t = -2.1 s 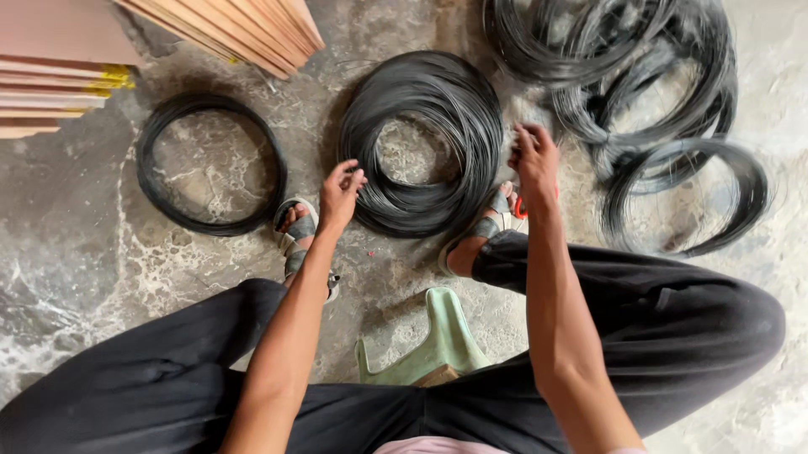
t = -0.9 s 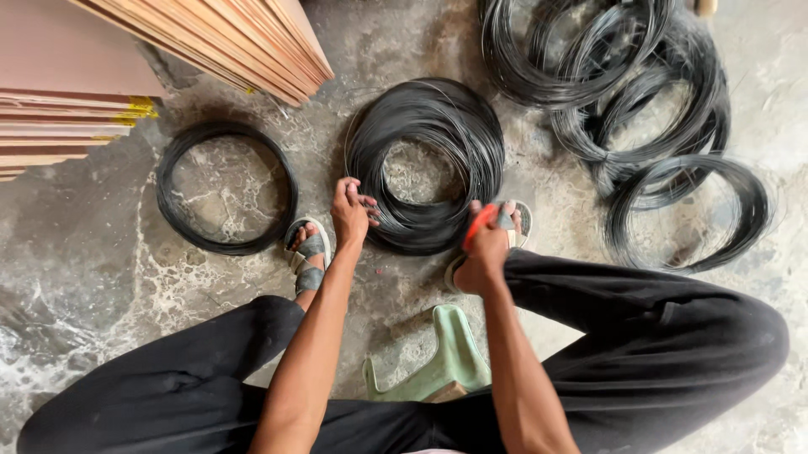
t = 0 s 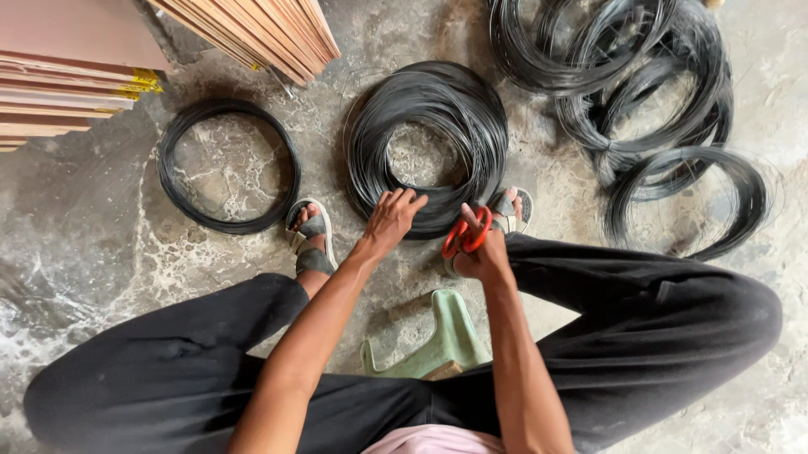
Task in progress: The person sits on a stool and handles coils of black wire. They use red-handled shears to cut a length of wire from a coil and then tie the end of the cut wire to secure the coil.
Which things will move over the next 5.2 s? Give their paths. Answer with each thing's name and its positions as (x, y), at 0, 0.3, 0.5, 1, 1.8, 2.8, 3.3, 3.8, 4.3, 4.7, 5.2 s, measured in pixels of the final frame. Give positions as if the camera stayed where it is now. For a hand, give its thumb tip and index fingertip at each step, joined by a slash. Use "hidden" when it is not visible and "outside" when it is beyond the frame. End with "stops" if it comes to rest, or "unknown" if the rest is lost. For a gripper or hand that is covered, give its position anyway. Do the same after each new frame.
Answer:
red-handled shears: (468, 232) (450, 248) (444, 259) (441, 262) (437, 241) (452, 235) (540, 195) (554, 199) stops
left hand: (414, 204)/(427, 200) (407, 200)/(422, 192) (408, 201)/(420, 193) (414, 204)/(419, 198) (418, 211)/(419, 207) (418, 211)/(420, 206) (419, 203)/(423, 195) (419, 279)/(416, 277) (352, 276)/(351, 276) (298, 243)/(299, 227) (340, 210)/(336, 186)
right hand: (462, 204)/(464, 230) (444, 260)/(441, 250) (434, 272)/(432, 264) (423, 276)/(432, 267) (420, 248)/(427, 263) (434, 240)/(442, 255) (527, 192)/(550, 197) (347, 221)/(347, 214) (525, 40)/(509, 59) (557, 93)/(543, 107) (430, 174)/(414, 175)

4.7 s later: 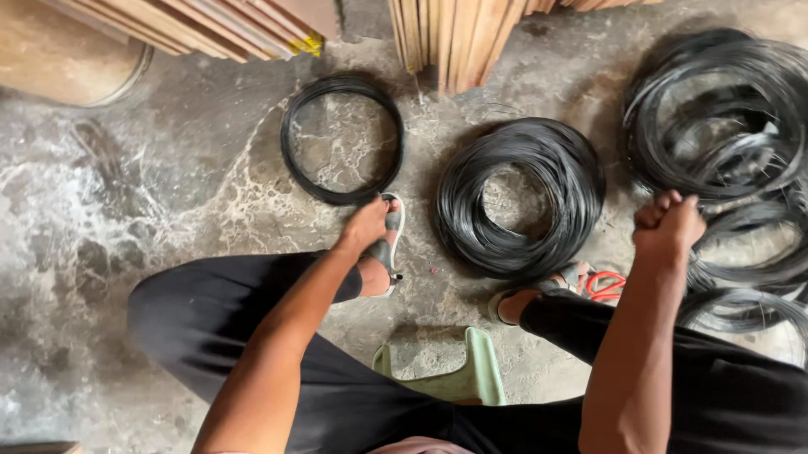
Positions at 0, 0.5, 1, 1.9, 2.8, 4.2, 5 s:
small thin coil of black wire: (342, 139) (342, 139) (342, 139) (342, 139) (337, 137) (347, 157) (353, 164)
left hand: (379, 229)/(384, 215) (435, 215)/(437, 193) (482, 246)/(478, 255) (414, 216)/(418, 217) (387, 161)/(385, 162) (399, 191)/(391, 192) (399, 171)/(397, 170)
right hand: (691, 193)/(675, 201) (546, 217)/(529, 212) (559, 236)/(533, 228) (530, 196)/(536, 192) (410, 174)/(419, 170) (417, 198)/(412, 188) (393, 184)/(393, 184)

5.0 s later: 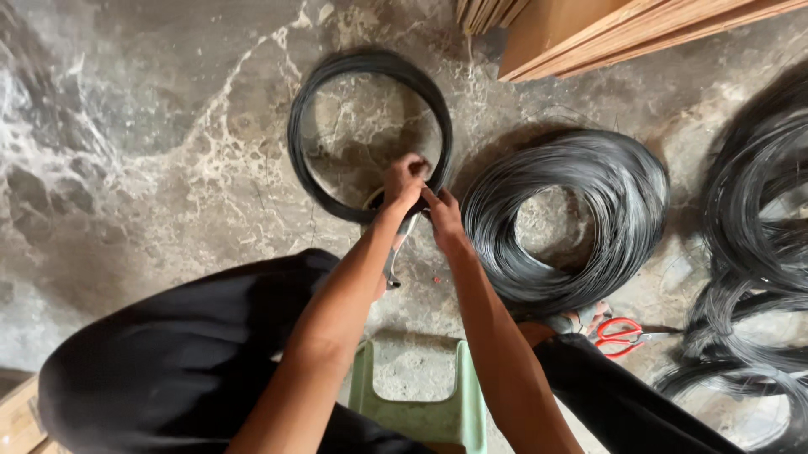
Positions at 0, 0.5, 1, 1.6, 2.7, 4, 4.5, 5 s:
left hand: (428, 163)/(425, 159) (409, 184)/(410, 184) (422, 202)/(425, 205) (417, 191)/(420, 195) (411, 225)/(410, 218) (420, 208)/(424, 208) (413, 215)/(425, 213) (415, 206)/(424, 204)
right hand: (420, 187)/(420, 183) (417, 195)/(419, 201) (433, 207)/(422, 202) (428, 212)/(424, 211) (427, 212)/(420, 218) (437, 228)/(427, 225) (443, 235)/(426, 217) (426, 237)/(424, 227)

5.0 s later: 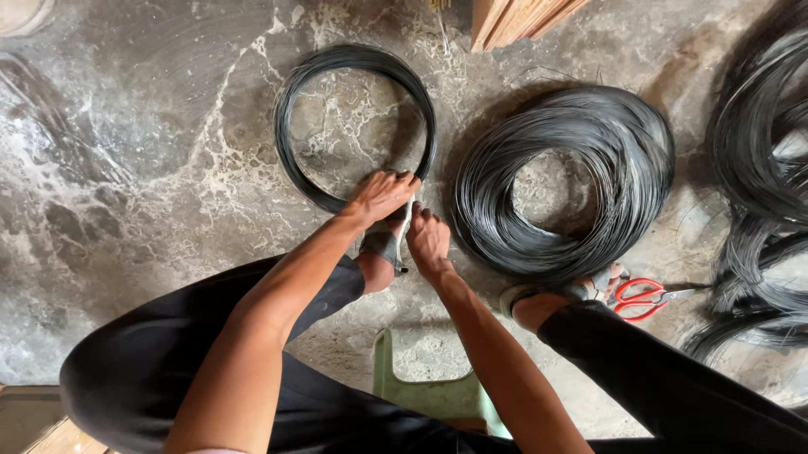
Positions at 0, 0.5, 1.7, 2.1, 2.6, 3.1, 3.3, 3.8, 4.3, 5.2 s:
left hand: (403, 189)/(411, 186) (412, 190)/(426, 181) (417, 180)/(418, 185) (434, 196)/(440, 190) (413, 196)/(394, 188) (406, 196)/(405, 194) (397, 189)/(401, 187) (412, 169)/(410, 165) (416, 176)/(414, 166) (402, 176)/(400, 186)
right hand: (419, 219)/(417, 210) (429, 209)/(430, 206) (401, 213)/(403, 219) (398, 213)/(388, 198) (433, 198)/(432, 176) (422, 181)/(423, 192) (421, 199)/(419, 197) (412, 212)/(409, 208) (425, 207)/(423, 196) (428, 193)/(423, 197)

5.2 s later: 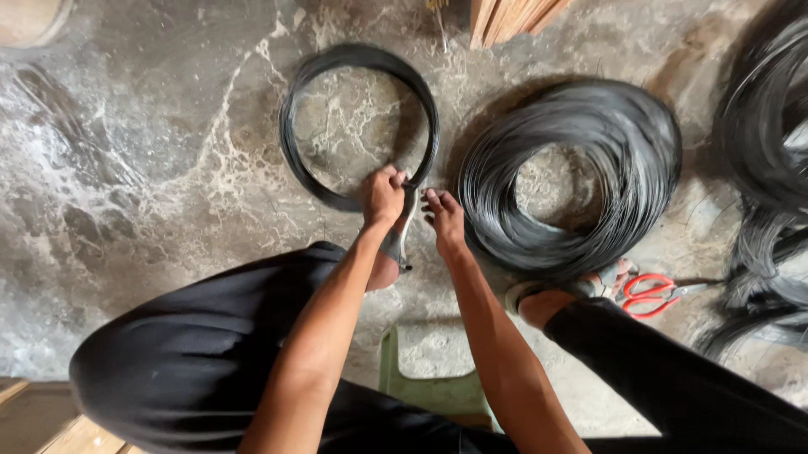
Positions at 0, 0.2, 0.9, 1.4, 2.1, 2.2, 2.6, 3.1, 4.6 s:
thin length of tie wire: hidden hidden (419, 121) (390, 138) (351, 161) (400, 135) (389, 129) (375, 121) (396, 120)
left hand: (403, 173)/(402, 183) (409, 169)/(405, 177) (410, 200)/(407, 192) (397, 181)/(390, 182) (394, 213)/(408, 177) (413, 201)/(414, 172) (412, 182)/(414, 174) (408, 175)/(405, 176) (398, 173)/(383, 169)
right hand: (429, 190)/(424, 194) (414, 200)/(414, 200) (418, 195)/(418, 171) (401, 195)/(402, 193) (404, 180)/(408, 180) (408, 180)/(411, 177) (415, 177)/(417, 177) (410, 198)/(408, 196) (402, 192)/(407, 188)

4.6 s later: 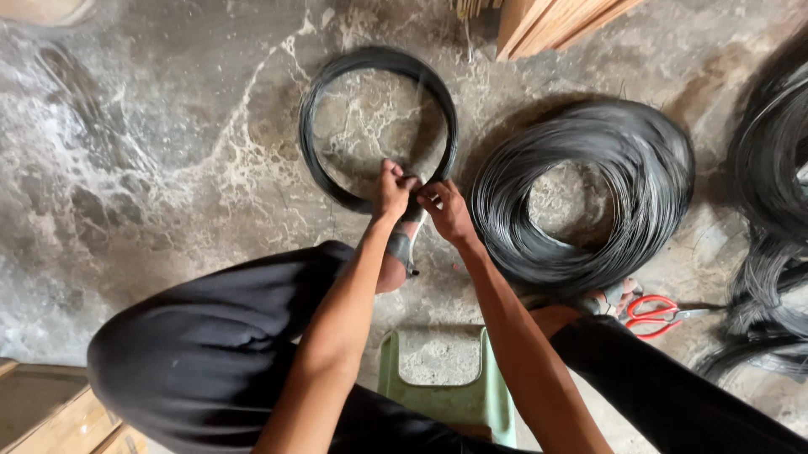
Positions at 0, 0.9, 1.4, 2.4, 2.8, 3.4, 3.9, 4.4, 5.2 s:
small thin coil of black wire: (377, 131) (378, 130) (382, 128) (396, 137) stops
thin length of tie wire: (418, 126) (422, 132) (407, 135) (432, 183) (386, 134) (385, 134) (385, 135) (381, 142) (344, 120)
left hand: (414, 178)/(400, 173) (427, 195)/(421, 189) (438, 188)/(428, 186) (431, 175)/(433, 180) (413, 158)/(415, 165) (408, 156)/(413, 167) (409, 156)/(410, 166) (398, 157)/(404, 164) (311, 68)/(312, 66)
right hand: (419, 198)/(424, 194) (431, 210)/(429, 197) (431, 180)/(433, 186) (448, 185)/(449, 186) (443, 179)/(446, 190) (438, 185)/(446, 199) (434, 187)/(440, 185) (441, 194)/(444, 195) (441, 191)/(442, 194)

